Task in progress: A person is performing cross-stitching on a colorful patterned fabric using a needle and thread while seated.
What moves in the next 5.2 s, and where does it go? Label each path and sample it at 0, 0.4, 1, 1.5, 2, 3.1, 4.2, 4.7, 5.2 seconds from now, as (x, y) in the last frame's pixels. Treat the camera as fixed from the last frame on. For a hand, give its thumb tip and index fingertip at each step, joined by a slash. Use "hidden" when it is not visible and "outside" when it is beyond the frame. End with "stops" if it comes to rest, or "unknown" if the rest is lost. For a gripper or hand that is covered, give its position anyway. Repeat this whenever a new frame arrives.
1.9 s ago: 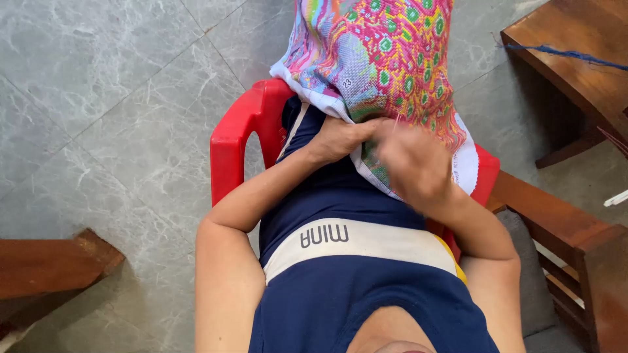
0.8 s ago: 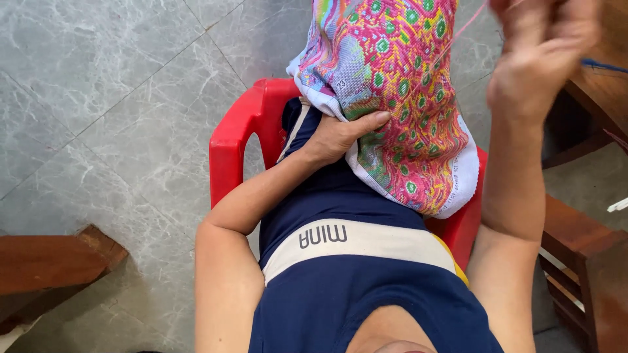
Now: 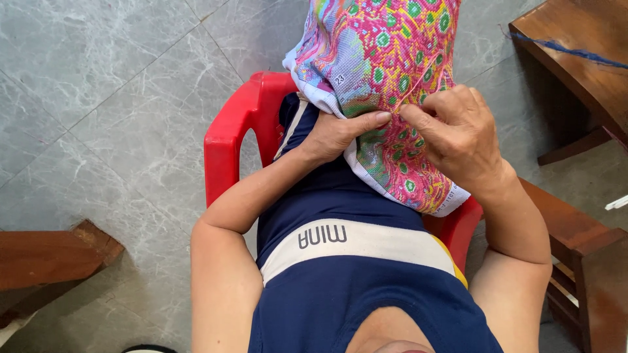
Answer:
needle with pink thread: (397, 112) (397, 111) (395, 111) (393, 110) (401, 113) (410, 265) (394, 255) (439, 320) (403, 125)
left hand: (391, 112)/(388, 88) (389, 112)/(385, 85) (389, 115)/(388, 86) (386, 114)/(384, 82) (383, 106)/(386, 86) (395, 123)/(396, 99) (400, 119)/(385, 81) (396, 111)/(387, 89) (392, 118)/(390, 93)
right hand: (426, 110)/(404, 113) (418, 102)/(405, 108) (424, 95)/(400, 107) (411, 104)/(399, 104) (409, 119)/(419, 98) (433, 343)/(424, 335) (381, 305)/(381, 300) outside (421, 126)/(411, 123)

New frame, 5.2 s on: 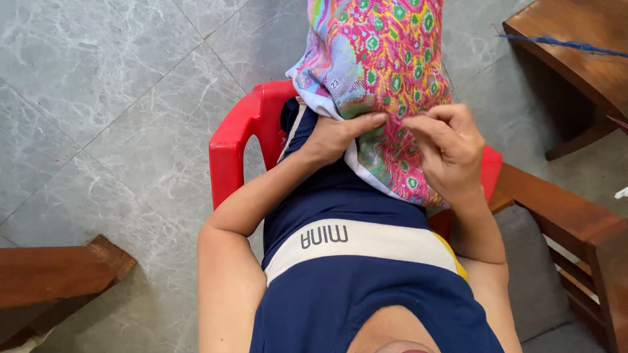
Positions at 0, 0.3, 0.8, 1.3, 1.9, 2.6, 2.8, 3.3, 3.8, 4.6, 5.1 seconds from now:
needle with pink thread: (398, 121) (395, 112) (396, 111) (395, 110) (395, 109) (390, 107) (397, 100) (379, 115) outside (387, 106) (388, 105)
left hand: (388, 116)/(385, 92) (385, 109)/(384, 88) (384, 107)/(382, 85) (384, 108)/(384, 84) (383, 107)/(382, 86) (389, 105)/(385, 84) (392, 116)/(388, 92) (389, 110)/(387, 88) (376, 112)/(368, 76) (383, 107)/(378, 84) (383, 105)/(379, 81)
right hand: (416, 121)/(406, 118) (406, 113)/(402, 109) (407, 112)/(401, 112) (407, 107)/(401, 111) (403, 107)/(400, 111) (398, 101)/(394, 104) (404, 108)/(398, 102) (398, 109)/(395, 111) (598, 27)/outside (407, 101)/(396, 109) (405, 101)/(398, 107)

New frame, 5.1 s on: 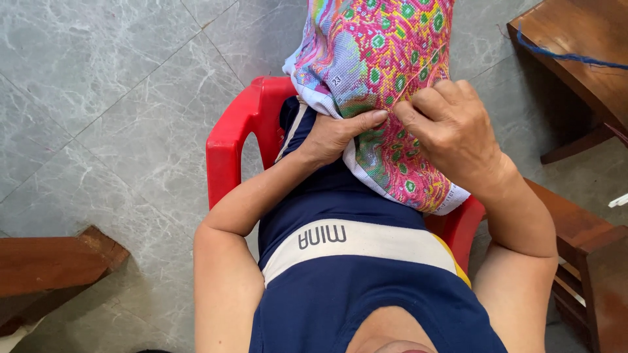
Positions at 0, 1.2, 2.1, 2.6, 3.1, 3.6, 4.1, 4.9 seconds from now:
needle with pink thread: (392, 110) (391, 112) (392, 110) (388, 109) (389, 108) (430, 299) (395, 118) (393, 119)
left hand: (388, 110)/(384, 84) (382, 113)/(379, 79) (382, 113)/(373, 73) (382, 112)/(381, 84) (384, 106)/(386, 87) (394, 108)/(393, 86) (391, 121)/(390, 96) (387, 122)/(386, 96)
right hand: (410, 107)/(402, 112) (410, 107)/(399, 104) (423, 105)/(405, 108) (405, 104)/(392, 102) (393, 123)/(382, 115) (396, 184)/(380, 180) (410, 120)/(397, 118) (411, 115)/(399, 118)

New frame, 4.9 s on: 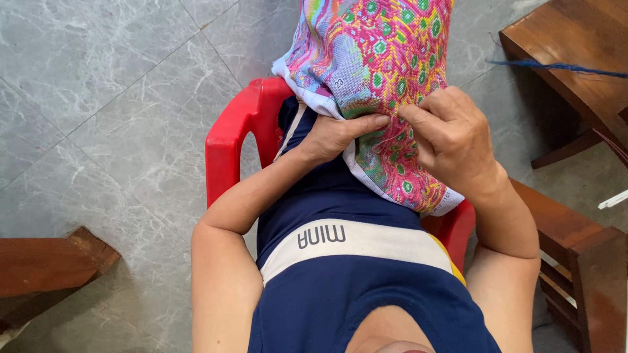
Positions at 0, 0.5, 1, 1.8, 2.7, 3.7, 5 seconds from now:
needle with pink thread: (395, 116) (394, 109) (395, 109) (394, 110) (391, 110) (392, 111) (529, 104)
left hand: (389, 119)/(389, 94) (385, 116)/(383, 88) (386, 118)/(386, 91) (386, 118)/(385, 88) (384, 117)/(383, 92) (385, 117)/(385, 93) (382, 118)/(377, 81)
right hand: (413, 112)/(402, 115) (422, 96)/(400, 103) (427, 92)/(403, 102) (421, 95)/(400, 102) (412, 102)/(396, 103) (408, 108)/(399, 104) (622, 118)/(580, 104)

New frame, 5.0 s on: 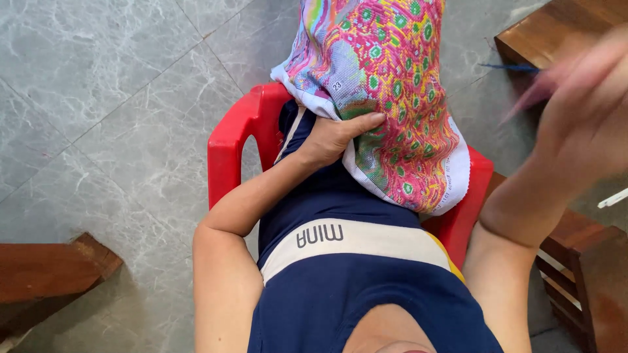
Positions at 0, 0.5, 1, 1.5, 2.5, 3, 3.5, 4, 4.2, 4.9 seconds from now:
needle with pink thread: (525, 102) (393, 118) (391, 116) (393, 119) (392, 108) (392, 111) (394, 115) (390, 117) (388, 191) (395, 118)
left hand: (382, 118)/(376, 83) (384, 113)/(381, 88) (386, 111)/(383, 88) (383, 121)/(379, 95) (386, 118)/(382, 96) (385, 118)/(386, 96) (385, 117)/(379, 85) (383, 101)/(384, 84) (382, 96)/(383, 81) (384, 120)/(381, 95)
right hand: (616, 113)/(574, 101) (414, 120)/(401, 118) (405, 120)/(395, 116) (407, 121)/(396, 116) (401, 100)/(395, 105) (405, 105)/(394, 105) (406, 109)/(400, 101) (393, 138)/(384, 133) (397, 246)/(383, 238) (403, 122)/(400, 117)

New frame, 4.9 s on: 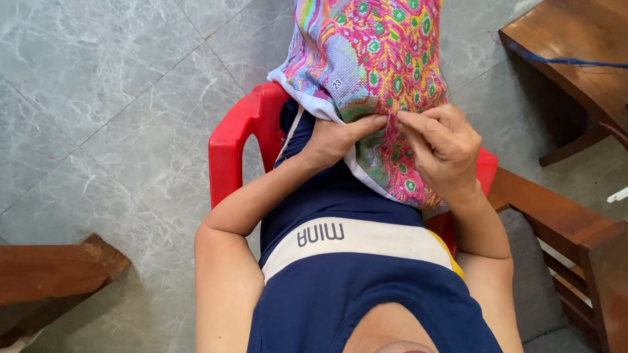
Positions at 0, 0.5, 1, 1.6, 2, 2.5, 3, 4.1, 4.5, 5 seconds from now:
needle with pink thread: (394, 117) (392, 117) (395, 119) (388, 115) (387, 117) (393, 118) (463, 14) (388, 108) (390, 107) (387, 112)
left hand: (383, 118)/(379, 94) (382, 119)/(380, 95) (389, 130)/(387, 110) (381, 109)/(373, 87) (385, 110)/(379, 88) (392, 129)/(388, 107) (384, 123)/(377, 92) (381, 108)/(377, 86) (381, 110)/(379, 88) (383, 110)/(383, 92)
right hand: (402, 121)/(399, 115) (401, 119)/(397, 119) (402, 118)/(399, 119) (394, 112)/(393, 118) (391, 112)/(391, 114) (400, 119)/(395, 111) (545, 3)/(545, 20) (407, 110)/(395, 112) (410, 106)/(400, 110) (398, 109)/(391, 104)

